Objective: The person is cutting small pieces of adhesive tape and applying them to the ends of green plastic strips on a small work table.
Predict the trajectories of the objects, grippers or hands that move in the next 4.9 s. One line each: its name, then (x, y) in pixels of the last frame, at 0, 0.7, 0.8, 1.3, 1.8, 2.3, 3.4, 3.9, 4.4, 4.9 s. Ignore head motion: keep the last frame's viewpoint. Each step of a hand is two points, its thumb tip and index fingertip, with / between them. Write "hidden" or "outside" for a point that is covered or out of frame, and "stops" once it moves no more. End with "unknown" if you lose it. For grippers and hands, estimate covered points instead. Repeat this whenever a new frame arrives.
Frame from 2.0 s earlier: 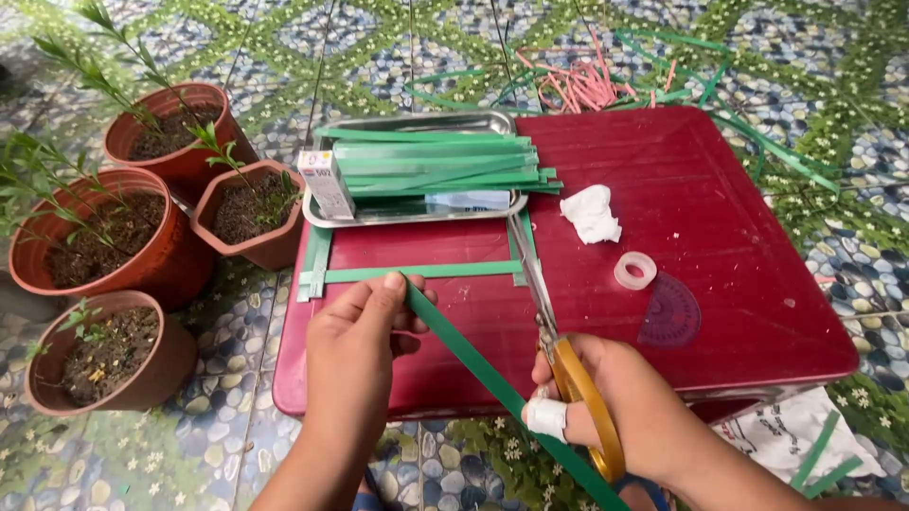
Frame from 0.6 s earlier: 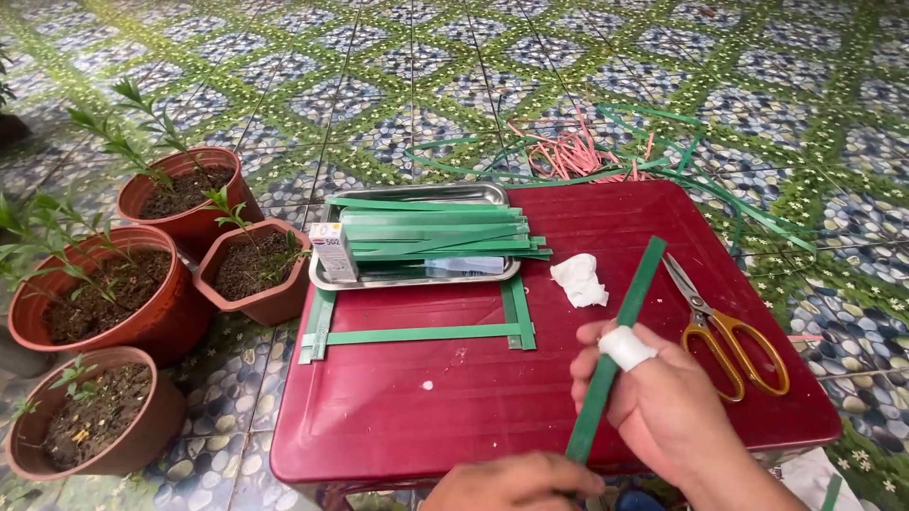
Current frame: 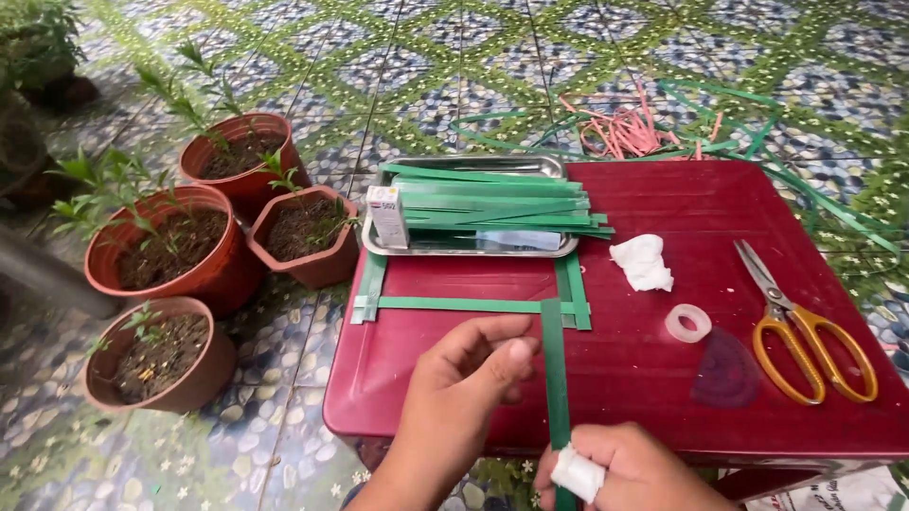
roll of clear tape: (687, 322) (687, 322) (687, 322) (624, 344) (569, 384) (574, 396) (578, 391) (576, 403) (579, 399) (579, 394)
green plastic strip: (557, 397) (530, 416) (520, 417) (504, 357) (513, 374) stops
left hand: (524, 345)/(528, 326) (507, 338)/(501, 360) (507, 336)/(502, 359) (536, 360)/(536, 364) (560, 391)/(544, 390) (572, 408)/(565, 375) (570, 398)/(565, 376) (566, 393)/(567, 383) stops
right hand: (551, 474)/(542, 486) (592, 437)/(575, 429) (656, 368)/(648, 348) (663, 377)/(627, 360) (588, 420)/(584, 346) (591, 424)/(579, 376) (574, 429)/(578, 368) (567, 438)/(571, 381) (566, 430)/(570, 366) (573, 429)/(581, 373)

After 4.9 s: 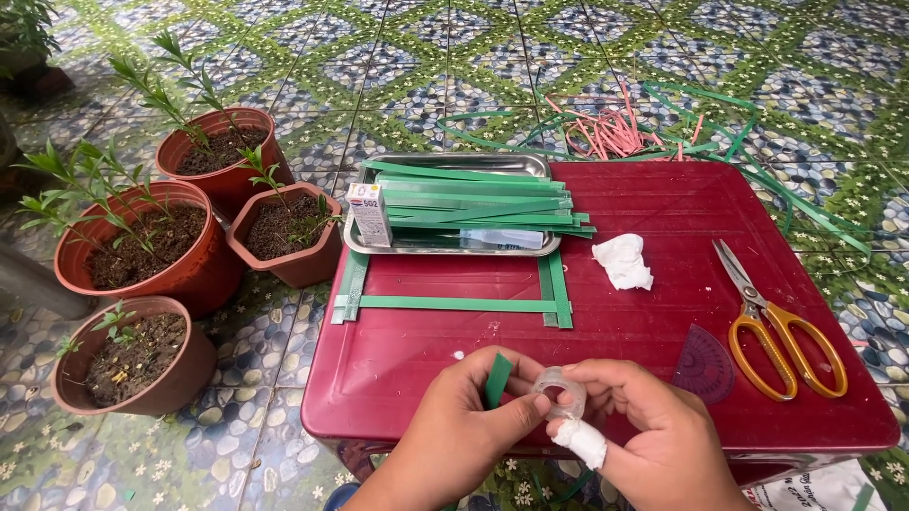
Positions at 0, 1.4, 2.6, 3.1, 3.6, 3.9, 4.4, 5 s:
roll of clear tape: (560, 395) (537, 384) (563, 410) stops
green plastic strip: (497, 380) (476, 368) (500, 384) stops
left hand: (548, 400)/(547, 385) (535, 385)/(528, 371) (565, 407)/(553, 395) (558, 407)/(549, 396) (562, 405)/(553, 393) (559, 407)/(552, 401) (559, 407)/(554, 393) (560, 403)/(551, 391)
right hand: (553, 430)/(561, 374) (563, 447)/(572, 350) (548, 449)/(555, 383) (548, 448)/(557, 380) (544, 452)/(550, 379) (547, 451)/(562, 380) (545, 449)/(553, 379) (548, 439)/(553, 375)

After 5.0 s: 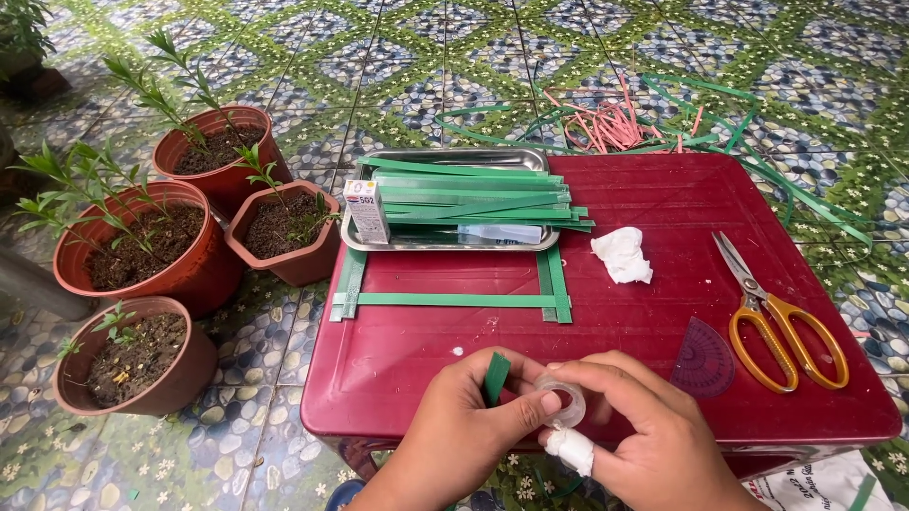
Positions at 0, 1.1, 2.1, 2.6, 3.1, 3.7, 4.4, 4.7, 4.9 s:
roll of clear tape: (561, 402) (559, 406) (559, 411) (547, 415) (565, 411) (550, 405) (556, 391) (557, 398) (555, 405)
left hand: (558, 398)/(549, 386) (560, 402)/(559, 384) (561, 410)/(556, 394) (558, 406)/(556, 391) (561, 413)/(555, 390) (554, 398)/(550, 387) (561, 403)/(543, 393) (553, 394)/(539, 374) (550, 399)/(561, 371)

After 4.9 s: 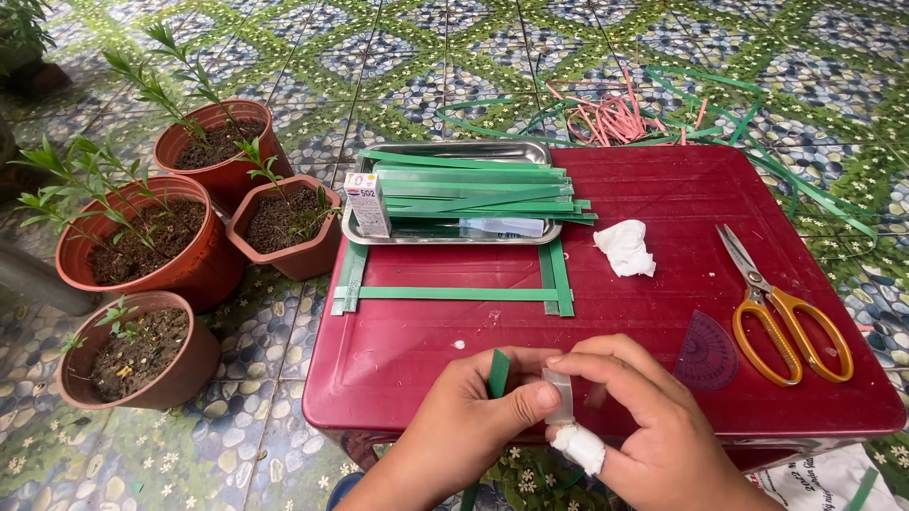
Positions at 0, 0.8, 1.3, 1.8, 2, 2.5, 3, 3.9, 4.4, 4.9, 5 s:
roll of clear tape: (558, 396) (554, 399) (556, 408) (556, 413) (552, 411) (556, 415) (556, 412) (557, 413) (577, 365) (568, 375) (566, 376)
left hand: (553, 389)/(564, 363) (556, 392)/(551, 379) (567, 408)/(554, 391) (564, 412)/(556, 400) (564, 408)/(553, 392) (570, 412)/(560, 399) (560, 410)/(553, 390) (565, 407)/(556, 390) (543, 372)/(541, 366) (547, 381)/(538, 385) (544, 382)/(537, 391)
right hand: (553, 423)/(549, 365) (550, 429)/(561, 378) (551, 453)/(565, 400) (546, 456)/(574, 405) (548, 452)/(585, 428) (548, 455)/(586, 429) (547, 455)/(581, 418) (547, 455)/(569, 409) (600, 383)/(595, 352) (596, 386)/(572, 368) (606, 388)/(572, 373)

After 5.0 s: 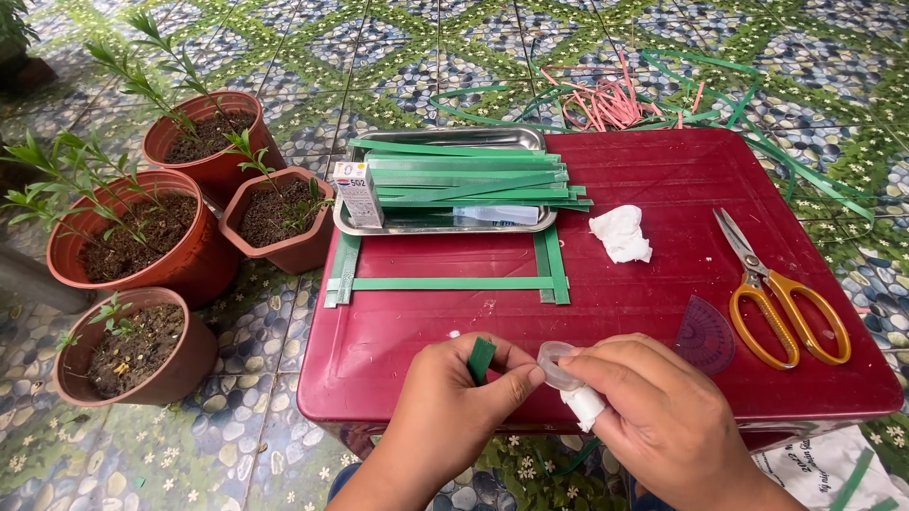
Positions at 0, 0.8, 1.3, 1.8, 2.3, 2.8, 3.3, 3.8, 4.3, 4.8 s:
roll of clear tape: (561, 365) (560, 367) (566, 362) (564, 364) (561, 370) (566, 364) (563, 361) (579, 342) (556, 364) (543, 376)
green plastic strip: (480, 361) (499, 362) (490, 381) (505, 351) (509, 354) (500, 350) (512, 346) (499, 360) (485, 357) (484, 360)
left hand: (540, 372)/(532, 380) (530, 367)/(519, 389) (486, 342)/(504, 359) (532, 353)/(523, 379) (533, 361)/(537, 379) (526, 356)/(525, 377) (511, 347)/(534, 361) (551, 362)/(539, 352) (534, 346)/(538, 350) (523, 348)/(526, 367)
right hand: (602, 376)/(567, 362) (591, 372)/(563, 356) (599, 372)/(568, 347) (588, 372)/(567, 350) (565, 380)/(561, 356) (598, 381)/(566, 350) (594, 371)/(569, 345) (586, 368)/(591, 335) (558, 392)/(567, 374) (545, 404)/(557, 389)

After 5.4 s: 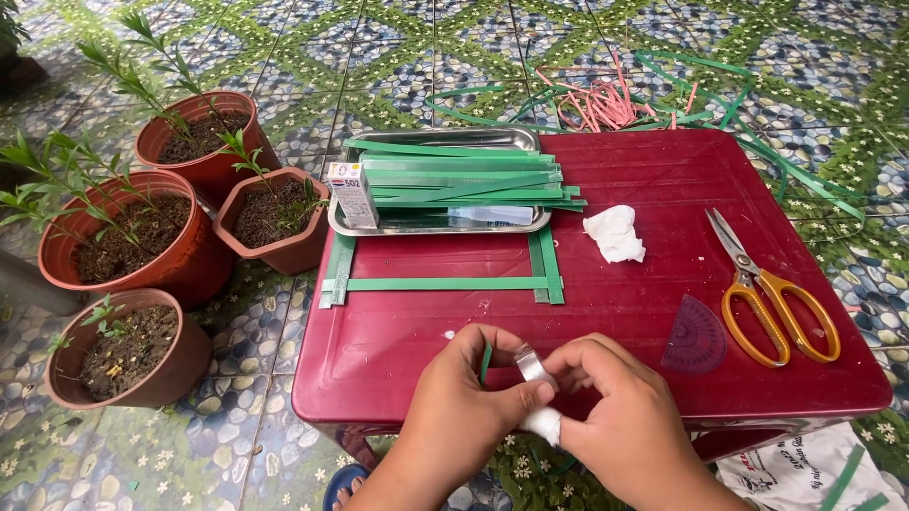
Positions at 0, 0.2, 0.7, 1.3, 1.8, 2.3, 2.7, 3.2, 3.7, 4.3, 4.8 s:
yellow-handled scissors: (756, 280) (756, 280) (754, 280) (657, 398) (634, 409) (632, 411) (638, 403) (689, 336) (728, 285) (742, 283) (742, 283)
roll of clear tape: (533, 370) (519, 368) (514, 398) (498, 422) (505, 431) (505, 434) (499, 421) (496, 411) (502, 376) (519, 350) (499, 336)
green plastic strip: (486, 362) (472, 357) (475, 368) (472, 381) (480, 388) (480, 391) (471, 381) (466, 376) (454, 352) (445, 332) (440, 320)
left hand: (547, 389)/(521, 358) (532, 387)/(498, 361) (524, 421)/(502, 383) (499, 446)/(494, 406) (508, 456)/(500, 412) (508, 455)/(502, 412) (500, 432)/(490, 389) (489, 438)/(491, 365) (506, 395)/(486, 332) (520, 371)/(497, 308) (496, 355)/(475, 298)
right hand: (530, 412)/(543, 382) (609, 369)/(614, 312) (758, 316)/(801, 328) (702, 450)/(673, 414) (670, 438)/(651, 425) (670, 443)/(656, 432) (672, 438)/(665, 428) unknown

